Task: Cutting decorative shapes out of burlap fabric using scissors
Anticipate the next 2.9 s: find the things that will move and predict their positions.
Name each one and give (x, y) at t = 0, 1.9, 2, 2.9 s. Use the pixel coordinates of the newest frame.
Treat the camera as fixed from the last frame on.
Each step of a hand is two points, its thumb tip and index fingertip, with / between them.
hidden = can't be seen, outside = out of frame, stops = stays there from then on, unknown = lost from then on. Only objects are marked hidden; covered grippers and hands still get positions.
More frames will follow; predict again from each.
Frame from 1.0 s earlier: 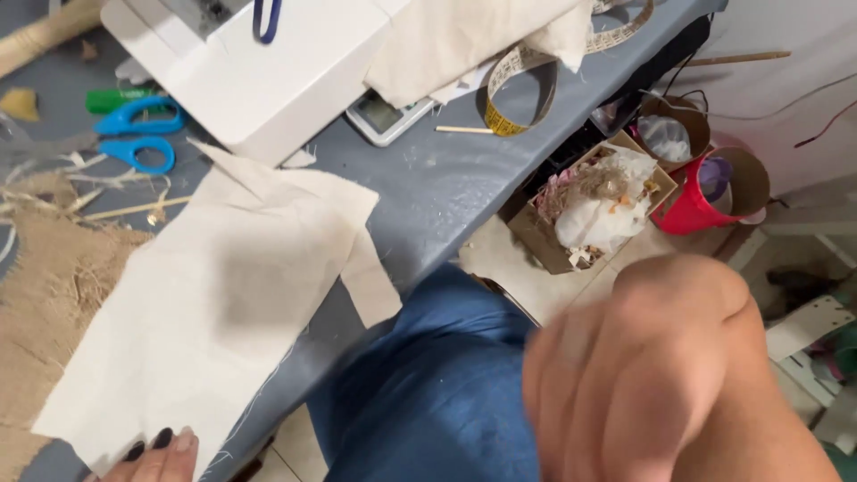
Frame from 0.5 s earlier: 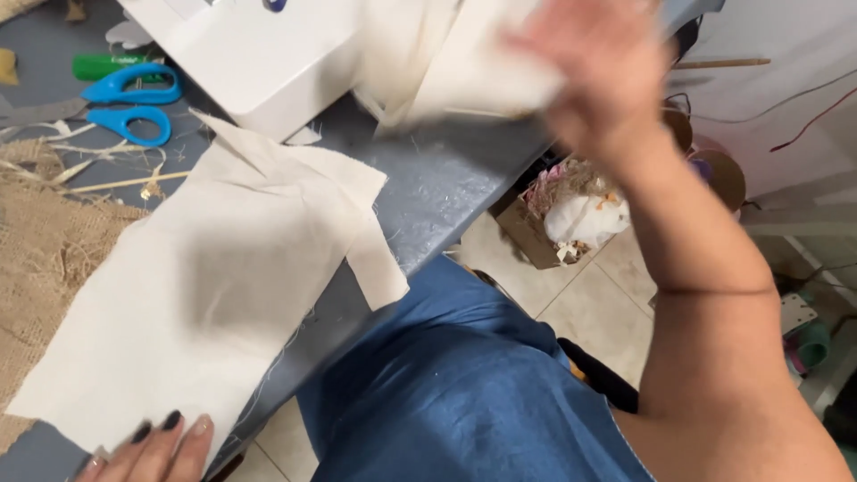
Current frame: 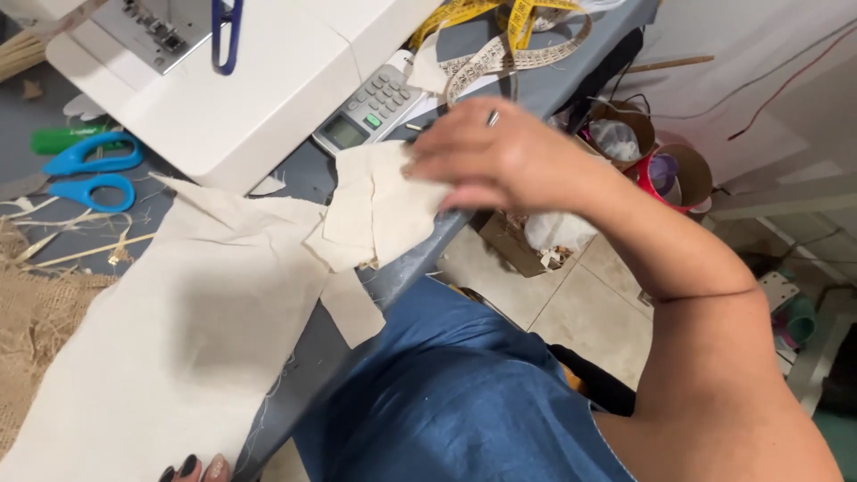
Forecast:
small folded cream fabric pieces: (382, 204) (431, 180) stops
short thin wooden stick: hidden (315, 376) (330, 408) outside
right hand: (448, 190)/(416, 161) outside outside/(207, 471) outside

